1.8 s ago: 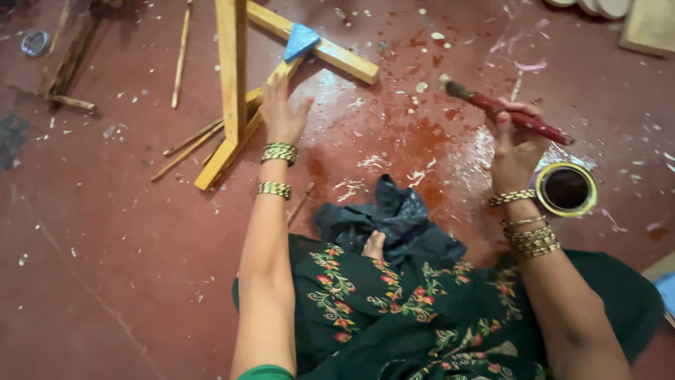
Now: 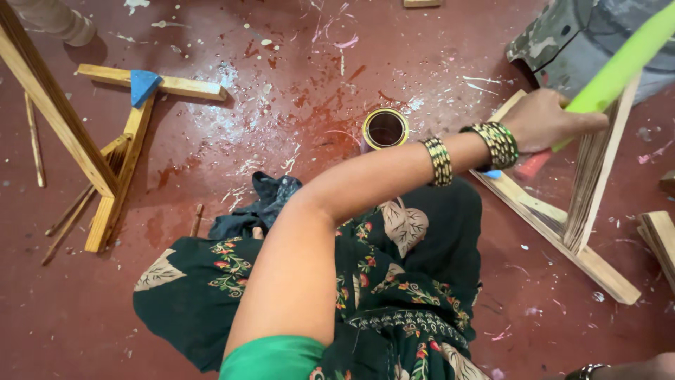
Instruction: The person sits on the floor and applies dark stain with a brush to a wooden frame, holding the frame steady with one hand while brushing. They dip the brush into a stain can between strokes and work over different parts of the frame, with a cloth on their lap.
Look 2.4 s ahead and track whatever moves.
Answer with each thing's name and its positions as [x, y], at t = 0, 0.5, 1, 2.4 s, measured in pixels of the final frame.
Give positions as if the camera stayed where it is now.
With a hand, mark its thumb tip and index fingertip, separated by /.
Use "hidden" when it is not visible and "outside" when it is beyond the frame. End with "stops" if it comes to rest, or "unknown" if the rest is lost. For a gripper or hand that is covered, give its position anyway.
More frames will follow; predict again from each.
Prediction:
wooden frame with green handle: [585, 179] [567, 125] [533, 59] [513, 52]
open can of dark stain: [384, 132] [384, 132] [384, 132] [356, 165]
left hand: [603, 125]/[570, 137] [576, 50]/[549, 64] outside outside

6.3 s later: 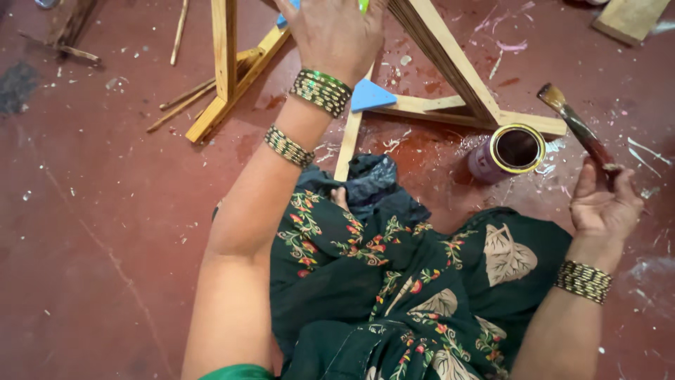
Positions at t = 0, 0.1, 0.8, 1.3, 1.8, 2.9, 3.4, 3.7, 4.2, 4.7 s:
red-handled paintbrush: [580, 131] [568, 112] [520, 38] [517, 7] outside [543, 90] [531, 84] [552, 88] [541, 114] [517, 45]
wooden frame with green handle: hidden hidden [439, 63] [437, 61] [436, 60] [430, 56] [429, 57] [427, 57] [422, 55] [421, 57]
right hand: [631, 164]/[619, 163] [621, 143]/[612, 142] [560, 30]/[555, 31] outside outside [575, 77]/[572, 83] [553, 73]/[552, 78] [575, 82]/[574, 83] [559, 100]/[556, 104] [547, 36]/[538, 42]

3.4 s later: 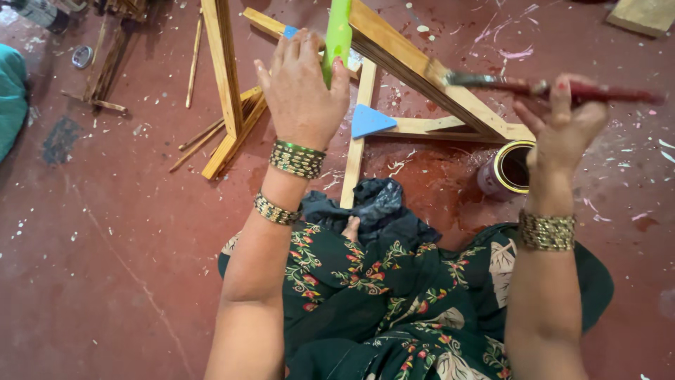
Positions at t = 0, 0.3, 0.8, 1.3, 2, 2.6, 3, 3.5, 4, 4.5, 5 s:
red-handled paintbrush: [543, 89] [567, 91] [559, 116] [522, 52] [521, 38] [583, 109] [552, 113] [591, 110] [566, 114] [558, 97] [548, 109]
wooden frame with green handle: [427, 76] [425, 77] [419, 76] [418, 77] [420, 79] [415, 74] [408, 75] [412, 75] [410, 75] stops
left hand: [338, 64]/[318, 43] [337, 64]/[317, 44] [323, 66]/[307, 48] [318, 67]/[298, 46] [322, 64]/[303, 44] [319, 63]/[303, 46] [307, 67]/[292, 47] [309, 68]/[293, 46] [304, 70]/[289, 51] stops
right hand: [566, 75]/[566, 79] [592, 82]/[592, 83] [578, 100]/[576, 105] [553, 41]/[545, 46] [521, 32]/[525, 33] [584, 99]/[592, 97] [569, 101]/[565, 103] [594, 99]/[595, 100] [567, 101]/[570, 102] [556, 91]/[559, 89] [546, 110]/[549, 106]

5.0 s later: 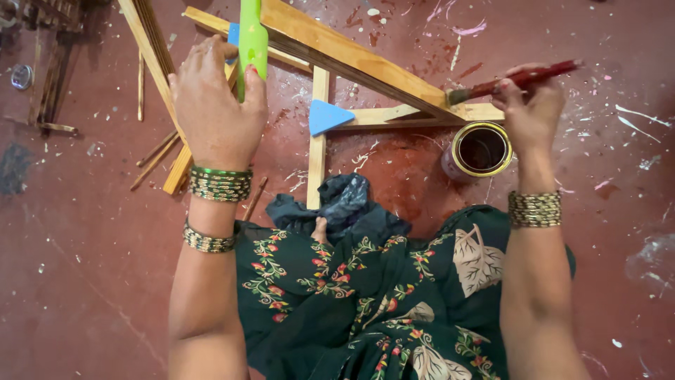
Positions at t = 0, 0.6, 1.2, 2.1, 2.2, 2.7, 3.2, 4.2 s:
red-handled paintbrush: [512, 82] [527, 105] [532, 112] [527, 102] [559, 103] [499, 105] [565, 111] [485, 101]
wooden frame with green handle: [359, 63] [356, 71] [348, 76] [348, 75] [348, 75] [347, 73] [347, 73] [353, 65]
left hand: [251, 71]/[231, 50] [231, 93]/[217, 69] [209, 103]/[202, 82] [210, 92]/[200, 74] [211, 91]/[202, 73] [211, 87]/[203, 70] [211, 88]/[203, 71] [232, 76]/[218, 54]
right hand: [510, 84]/[512, 78] [527, 108]/[530, 102] [529, 113]/[534, 107] [526, 100]/[532, 96] [558, 95]/[564, 93] [501, 104]/[507, 97] [565, 112]/[571, 107] [475, 106]/[478, 99]

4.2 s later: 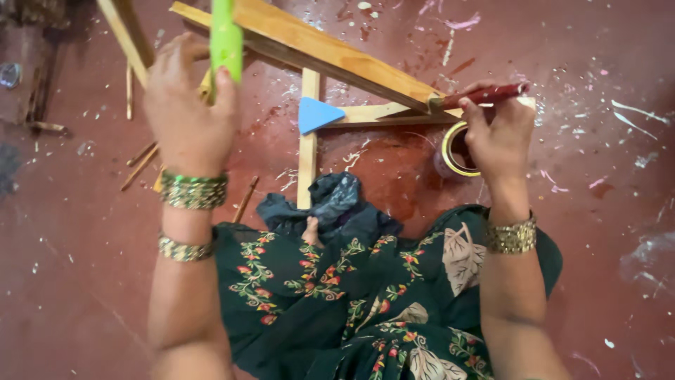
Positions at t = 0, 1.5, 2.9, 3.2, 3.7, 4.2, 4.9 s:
red-handled paintbrush: [480, 97] [377, 110] [455, 127] [415, 102] [484, 116] [411, 107] [406, 102]
wooden frame with green handle: [343, 61] [372, 51] [371, 50] [369, 46] [373, 50] [370, 46] [369, 44]
left hand: [219, 74]/[203, 51] [297, 47]/[264, 19] [291, 47]/[261, 18] [290, 45]/[256, 15] [292, 42]/[261, 17] [288, 46]/[258, 21] [289, 46]/[255, 17]
right hand: [469, 102]/[472, 95] [372, 124]/[381, 121] [445, 137]/[462, 128] [412, 115]/[429, 110] [471, 121]/[491, 116] [408, 119]/[419, 110] [401, 110]/[413, 105]

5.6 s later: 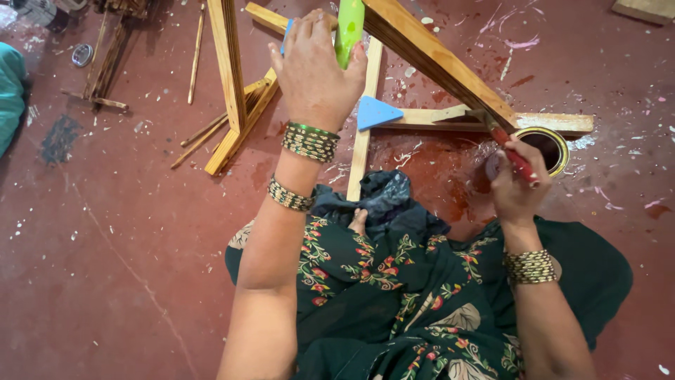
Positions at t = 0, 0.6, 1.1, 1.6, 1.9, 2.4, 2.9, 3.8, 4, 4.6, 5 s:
red-handled paintbrush: [508, 148] [461, 135] [489, 152] [468, 133] [441, 141] [482, 146] [452, 152] [477, 148] [523, 147] [531, 117] [493, 129]
left hand: [356, 47]/[332, 25] [351, 52]/[326, 25] [358, 50]/[332, 24] [347, 53]/[325, 28] [344, 52]/[318, 23] [343, 52]/[320, 25] [344, 51]/[324, 27] [353, 51]/[328, 23] [357, 49]/[332, 25] [356, 47]/[330, 22] [357, 45]/[330, 14]
right hand: [501, 151]/[509, 142] [450, 151]/[456, 141] [485, 163]/[483, 148] [459, 148]/[459, 137] [437, 159]/[435, 147] [475, 156]/[473, 141] [446, 165]/[446, 151] [474, 170]/[472, 155] [508, 152]/[517, 141] [521, 122]/[530, 111] [492, 142]/[493, 134]

